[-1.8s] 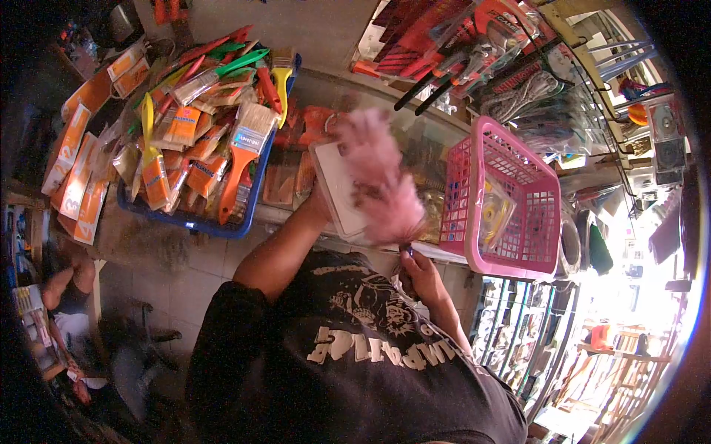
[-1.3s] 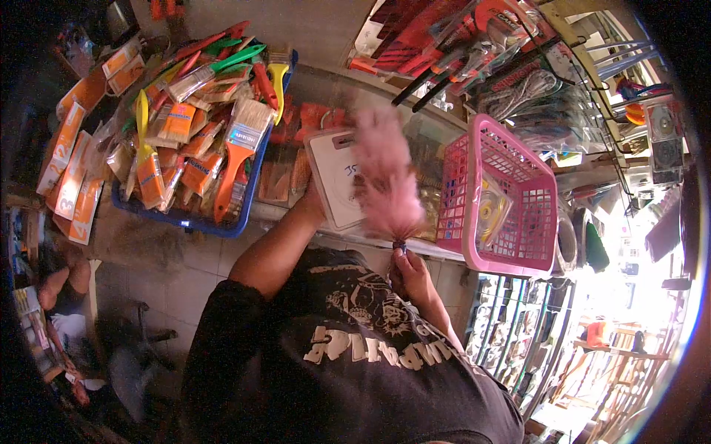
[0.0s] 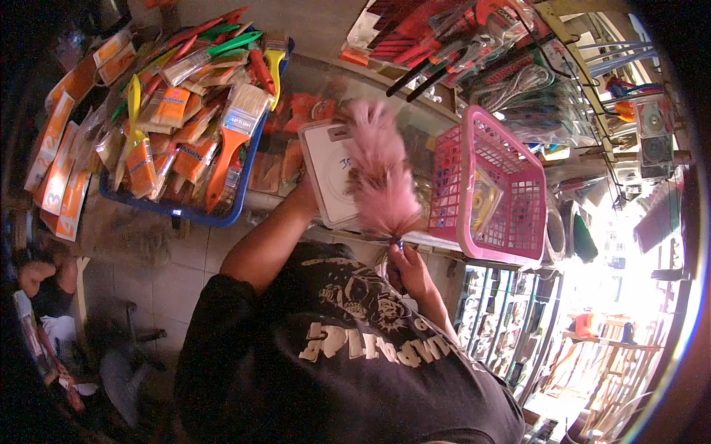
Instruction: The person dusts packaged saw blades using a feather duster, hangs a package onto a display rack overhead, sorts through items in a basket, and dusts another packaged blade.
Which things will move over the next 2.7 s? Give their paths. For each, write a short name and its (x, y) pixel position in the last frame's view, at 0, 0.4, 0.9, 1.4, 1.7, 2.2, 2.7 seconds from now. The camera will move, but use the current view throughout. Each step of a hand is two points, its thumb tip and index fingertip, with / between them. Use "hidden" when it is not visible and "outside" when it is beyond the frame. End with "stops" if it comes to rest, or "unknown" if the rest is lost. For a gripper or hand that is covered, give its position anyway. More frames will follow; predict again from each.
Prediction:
pink feather duster: (383, 175) (339, 199) (355, 185) (343, 189) (335, 198) (347, 188) (335, 192)
white-backed packaged saw blade: (338, 173) (356, 165) (349, 167) (355, 164) stops
left hand: (366, 172)/(371, 145) (368, 177)/(373, 152) (368, 175)/(371, 144) (355, 171)/(360, 144) (352, 176)/(356, 156) (354, 158)/(362, 137) (355, 166)/(359, 145)

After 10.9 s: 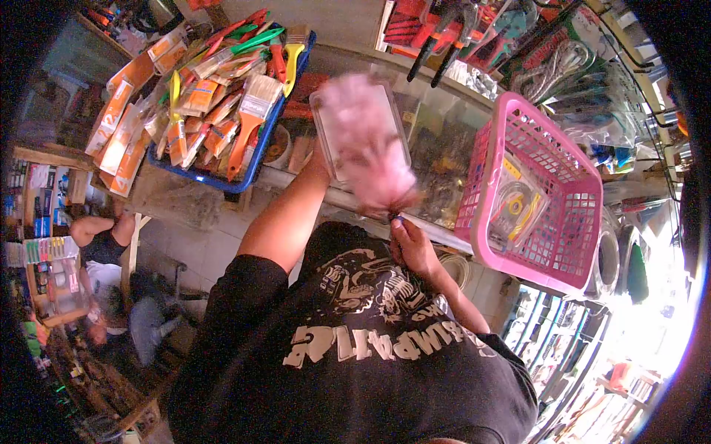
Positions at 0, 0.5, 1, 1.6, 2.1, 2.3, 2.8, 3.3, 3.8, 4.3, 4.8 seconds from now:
pink feather duster: (370, 150) (373, 145) (377, 134) (339, 144) (355, 155) (395, 142) (400, 139) (376, 150) (349, 169) (334, 178) (354, 159)
white-backed packaged saw blade: hidden hidden hidden (360, 122) (363, 139) (343, 149) (340, 149) (355, 152) (379, 138) (378, 133) (376, 141)
right hand: (395, 222)/(392, 231) (394, 222)/(391, 230) (403, 212)/(402, 219) (400, 207)/(400, 222) (410, 230)/(410, 247) (415, 230)/(411, 245) (414, 239)/(404, 241) (412, 246)/(399, 251) (414, 247)/(397, 246) (414, 249)/(399, 241) (412, 245)/(399, 239)

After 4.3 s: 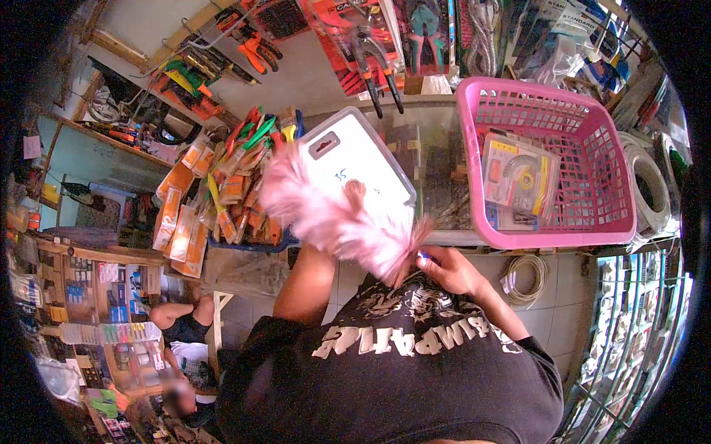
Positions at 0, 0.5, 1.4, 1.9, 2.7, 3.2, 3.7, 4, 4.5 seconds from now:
pink feather duster: (339, 219) (351, 200) (348, 207) (342, 215) (341, 212) (351, 200) (373, 169) (351, 174) (370, 156)
white-backed packaged saw blade: (351, 174) (351, 180) (336, 180) (328, 178) (322, 190) (333, 190) (327, 182) (300, 170) (305, 173)
left hand: (304, 171)/(345, 149) (300, 172)/(339, 149) (294, 173)/(332, 145) (286, 180)/(324, 148) (282, 185)/(320, 157) (291, 181)/(331, 157) (297, 178)/(328, 150) (270, 161)/(307, 139) (276, 162)/(309, 141)
right hand: (421, 254)/(415, 254) (420, 253)/(415, 252) (419, 250)/(421, 248) (417, 252)/(419, 251) (411, 251)/(417, 246) (420, 250)/(423, 245) (413, 249)/(417, 247) (395, 244)/(403, 241) (393, 244)/(400, 242)

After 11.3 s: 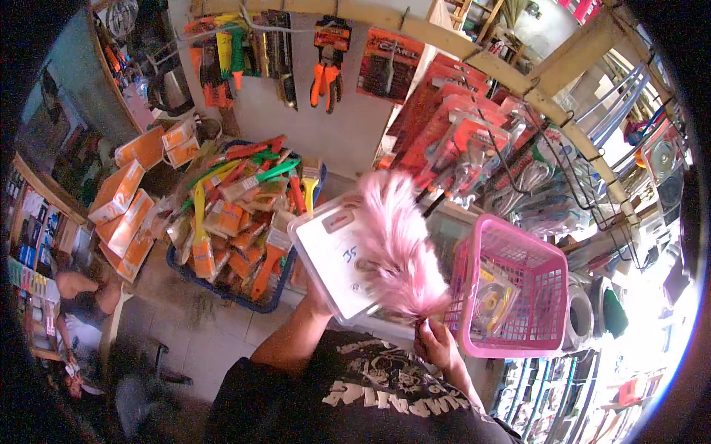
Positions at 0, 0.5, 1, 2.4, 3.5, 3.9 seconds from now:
pink feather duster: (403, 246) (399, 253) (377, 271) (423, 269) (481, 293) (456, 308)
white-backed packaged saw blade: (347, 255) (359, 262) (374, 266) (407, 279) (463, 299) (439, 298)
left hand: (320, 234)/(368, 225) (334, 238)/(378, 226) (340, 243)/(379, 229) (389, 250)/(426, 241) (456, 277)/(486, 268) (421, 276)/(453, 257)
right hand: (421, 326)/(415, 335) (425, 331)/(417, 335) (425, 339)/(417, 345) (441, 349)/(432, 349) (484, 366)/(473, 362) (477, 373)/(463, 363)

